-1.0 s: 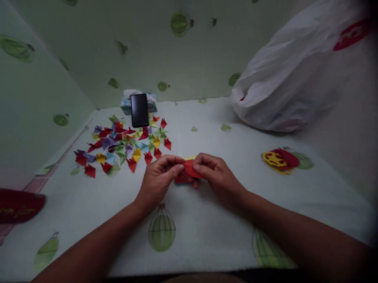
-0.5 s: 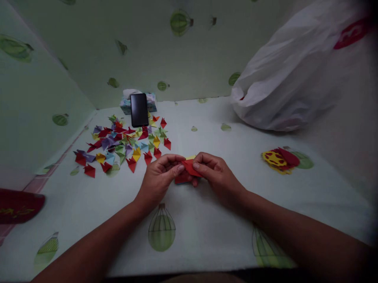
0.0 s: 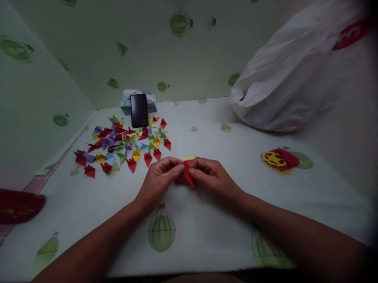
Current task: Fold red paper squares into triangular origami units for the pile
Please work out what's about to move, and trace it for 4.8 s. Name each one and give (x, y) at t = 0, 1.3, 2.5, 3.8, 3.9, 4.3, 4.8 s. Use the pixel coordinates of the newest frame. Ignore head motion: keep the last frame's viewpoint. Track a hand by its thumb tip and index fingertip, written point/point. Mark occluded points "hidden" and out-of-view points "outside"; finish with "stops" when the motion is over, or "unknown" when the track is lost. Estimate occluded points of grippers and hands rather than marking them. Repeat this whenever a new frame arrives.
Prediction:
right hand: (189, 170)/(193, 180) (187, 171)/(191, 183) (189, 169)/(193, 180) (187, 172)/(194, 183) (187, 172)/(193, 184) (183, 174)/(186, 181) (193, 159)/(197, 167)

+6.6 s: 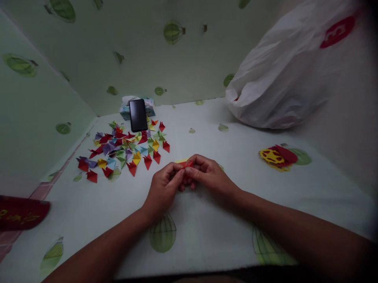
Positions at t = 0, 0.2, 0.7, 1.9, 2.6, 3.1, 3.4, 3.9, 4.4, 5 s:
left hand: (187, 169)/(188, 175) (189, 172)/(188, 179) (187, 173)/(187, 177) (183, 168)/(182, 165) (184, 167)/(181, 173) (186, 171)/(183, 176) (190, 175)/(187, 177) (190, 176)/(185, 181) (186, 167)/(184, 172) (183, 165)/(181, 175)

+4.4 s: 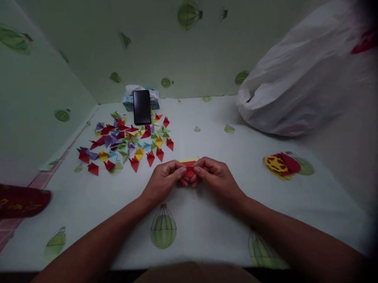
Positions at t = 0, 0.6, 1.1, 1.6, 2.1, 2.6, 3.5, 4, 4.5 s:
left hand: (191, 170)/(188, 175) (188, 167)/(186, 177) (189, 168)/(188, 177) (190, 173)/(188, 174) (192, 177)/(189, 169) (190, 173)/(190, 171) (188, 175)/(187, 174) (185, 168)/(185, 168) (187, 171)/(186, 175)
right hand: (192, 168)/(194, 174) (191, 167)/(194, 173) (190, 170)/(189, 172) (192, 174)/(197, 177) (192, 168)/(193, 171) (193, 172)/(190, 164) (192, 174)/(194, 176) (196, 172)/(193, 178) (192, 170)/(192, 174)

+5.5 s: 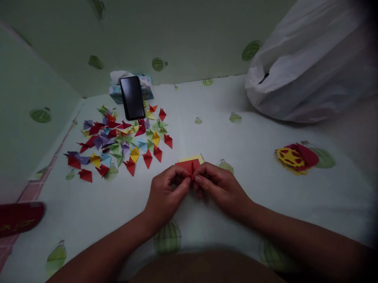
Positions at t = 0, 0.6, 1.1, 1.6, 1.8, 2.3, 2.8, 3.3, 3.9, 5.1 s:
red origami paper: (193, 174) (194, 175) (199, 171) (196, 178) (197, 178) (198, 182) (195, 172) (190, 177) (194, 176) (194, 184)
left hand: (190, 179)/(189, 181) (190, 178)/(193, 182) (194, 180)/(192, 180) (194, 182)/(192, 184) (194, 181)/(191, 185) (197, 184)/(195, 192) (191, 175)/(191, 186) (189, 170)/(186, 183) (198, 182)/(193, 180) (188, 181)/(191, 183)
right hand: (195, 177)/(197, 185) (195, 175)/(201, 177) (194, 175)/(198, 182) (196, 173)/(202, 182) (197, 173)/(203, 182) (194, 177)/(201, 187) (195, 174)/(198, 182) (194, 178)/(198, 184) (197, 181)/(205, 188) (199, 181)/(198, 186)

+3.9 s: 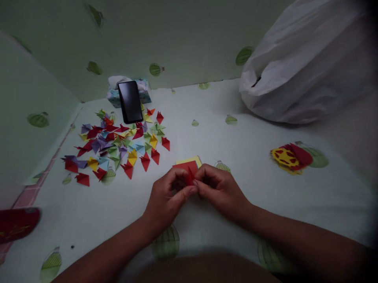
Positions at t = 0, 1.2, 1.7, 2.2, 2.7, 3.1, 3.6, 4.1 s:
red origami paper: (191, 178) (190, 185) (190, 187) (192, 183) (191, 182) (191, 180) (191, 181) (191, 177)
left hand: (194, 184)/(190, 182) (185, 182)/(188, 184) (188, 180)/(186, 182) stops
right hand: (193, 182)/(202, 189) (196, 182)/(194, 187) (199, 184)/(194, 194) (192, 180)/(195, 186) (193, 181)/(194, 186) (192, 181)/(194, 183) (192, 178)/(198, 187) (193, 174)/(197, 180)

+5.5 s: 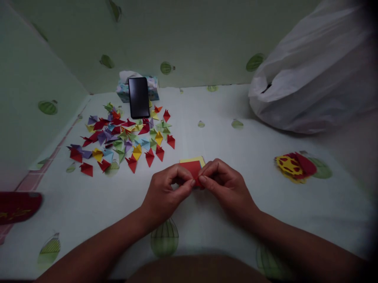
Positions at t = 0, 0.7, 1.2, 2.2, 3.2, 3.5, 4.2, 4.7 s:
left hand: (194, 181)/(191, 186) (197, 181)/(193, 191) (192, 176)/(188, 187) (200, 186)/(189, 189) (200, 192)/(193, 194) (195, 181)/(188, 186) (195, 179)/(185, 187) (193, 173)/(189, 180)
right hand: (198, 177)/(206, 182) (199, 176)/(206, 180) (196, 176)/(205, 189) (196, 181)/(201, 191) (197, 176)/(203, 192) (190, 187)/(199, 193) (193, 185)/(205, 194) (194, 181)/(200, 193)

